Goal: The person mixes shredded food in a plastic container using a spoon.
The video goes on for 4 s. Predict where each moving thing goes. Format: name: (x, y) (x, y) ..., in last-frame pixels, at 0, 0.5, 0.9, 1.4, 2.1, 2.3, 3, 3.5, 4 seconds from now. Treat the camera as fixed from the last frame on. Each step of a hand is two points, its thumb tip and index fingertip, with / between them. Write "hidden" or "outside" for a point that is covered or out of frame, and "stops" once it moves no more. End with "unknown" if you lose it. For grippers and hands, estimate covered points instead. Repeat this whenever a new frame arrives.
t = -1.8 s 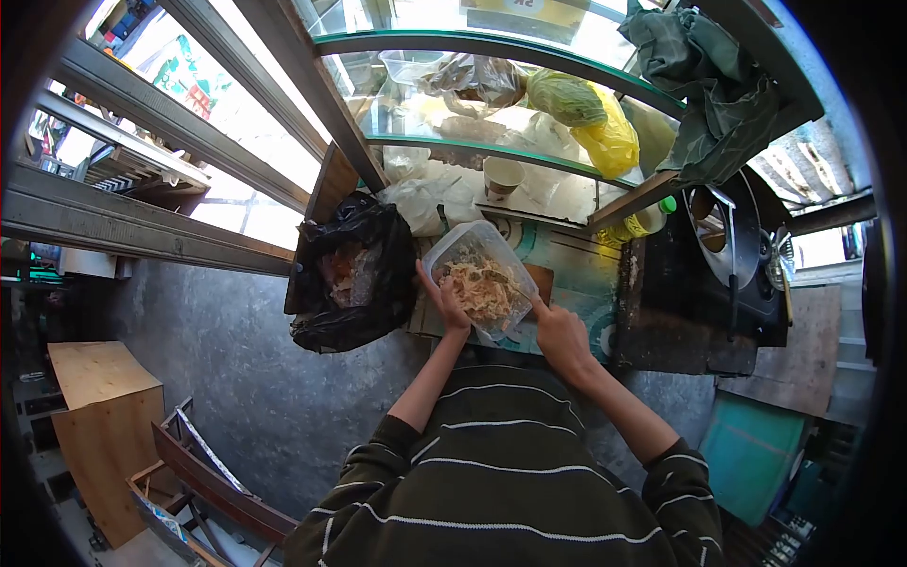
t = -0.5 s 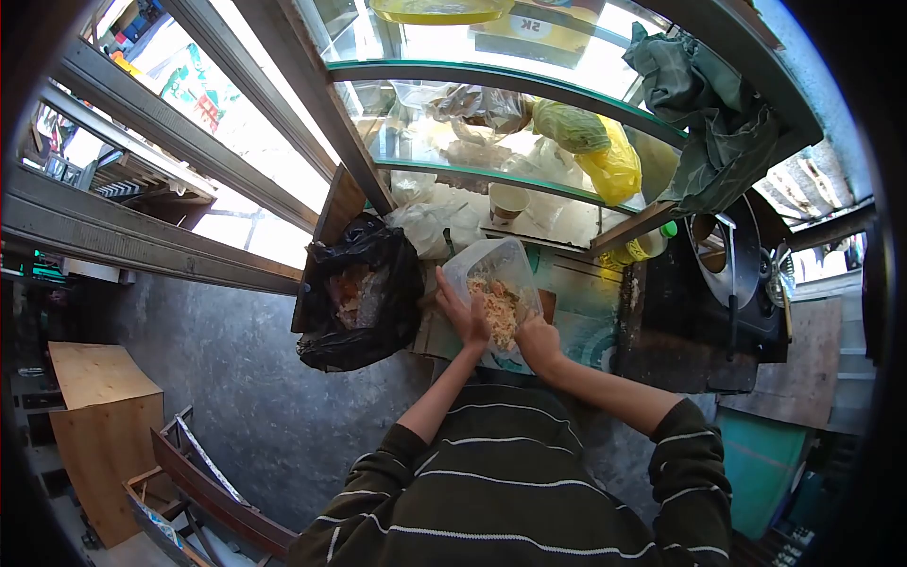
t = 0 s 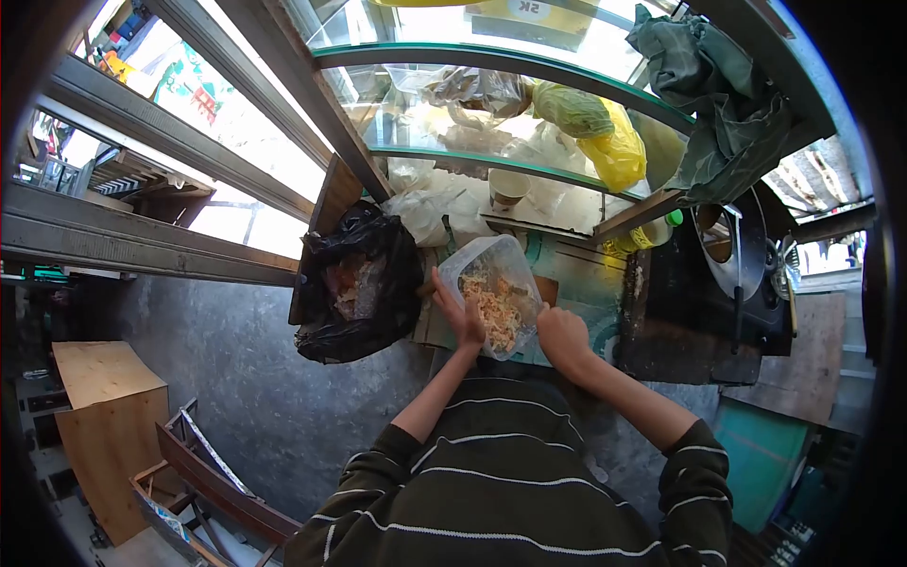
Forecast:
metal spoon: (522, 325) (517, 335) (503, 349) (503, 334) (504, 334) (505, 324) (504, 321) (496, 323) (489, 324)
left hand: (477, 295)/(433, 268) (467, 298)/(433, 270) (462, 298)/(434, 270) (452, 294)/(433, 273) (451, 291)/(429, 268) (453, 296)/(426, 270) (471, 303)/(449, 256) (461, 286)/(446, 257) (436, 286)/(427, 269)
right hand: (543, 323)/(544, 318) (533, 343)/(535, 345) (512, 355)/(507, 358) (527, 345)/(519, 346) (523, 348)/(525, 348) (516, 341)/(520, 336) (518, 334)/(517, 333) (506, 318)/(505, 309) (506, 344)/(504, 336)

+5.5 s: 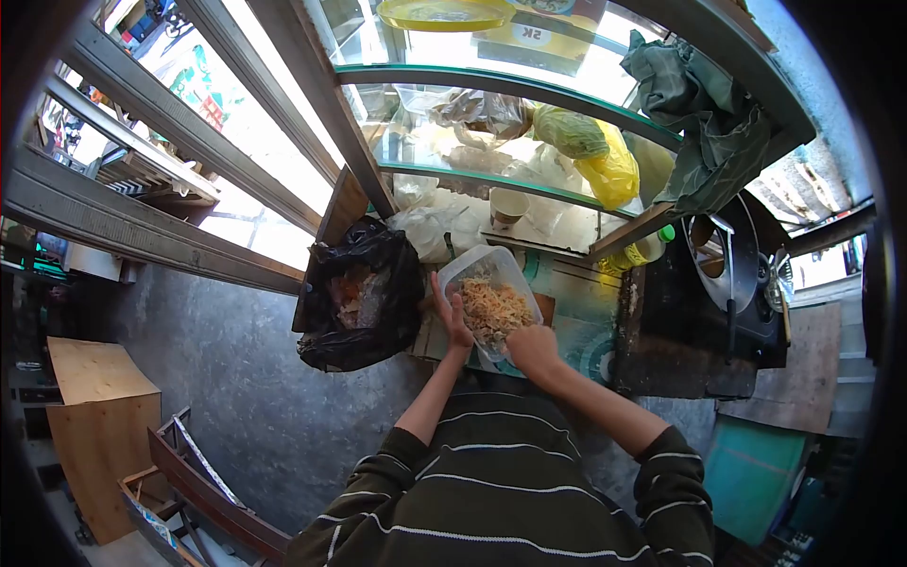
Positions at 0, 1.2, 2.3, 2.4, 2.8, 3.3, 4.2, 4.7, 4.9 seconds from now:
metal spoon: (499, 343) hidden (506, 348) (519, 340) (520, 322) (521, 299) (518, 331) stops
right hand: (517, 350)/(519, 354) (519, 337)/(520, 340) (522, 364)/(521, 365) (540, 355)/(540, 355) (520, 342)/(520, 345) (539, 320)/(541, 318) (531, 348)/(528, 347) (535, 362)/(525, 344) (546, 352)/(541, 347)

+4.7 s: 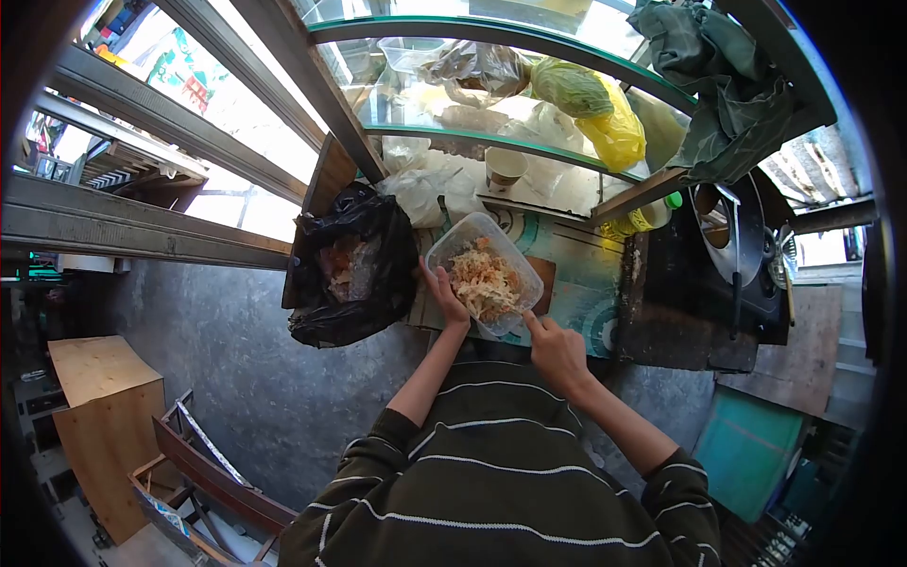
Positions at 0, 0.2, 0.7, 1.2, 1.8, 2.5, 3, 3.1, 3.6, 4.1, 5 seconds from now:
metal spoon: (516, 303) (522, 302) hidden hidden (513, 296) (520, 277) (497, 299) (499, 305) (496, 310) (501, 293) (531, 295)
left hand: (436, 269)/(427, 255) (436, 271)/(428, 255) (431, 269)/(423, 256) (447, 267)/(425, 252) (442, 265)/(420, 249) (453, 268)/(431, 244) (452, 266)/(429, 244) (451, 265)/(428, 244) (458, 265)/(429, 242) (446, 261)/(426, 243) (468, 273)/(439, 244)
right hand: (537, 333)/(526, 314) (548, 322)/(543, 317) (524, 307)/(525, 307) (519, 313)/(519, 313) (528, 296)/(529, 294) (545, 297)/(542, 293) (510, 330)/(504, 306) (512, 333)/(506, 311) (513, 328)/(509, 325) (520, 320)/(518, 317) (554, 308)/(551, 306)

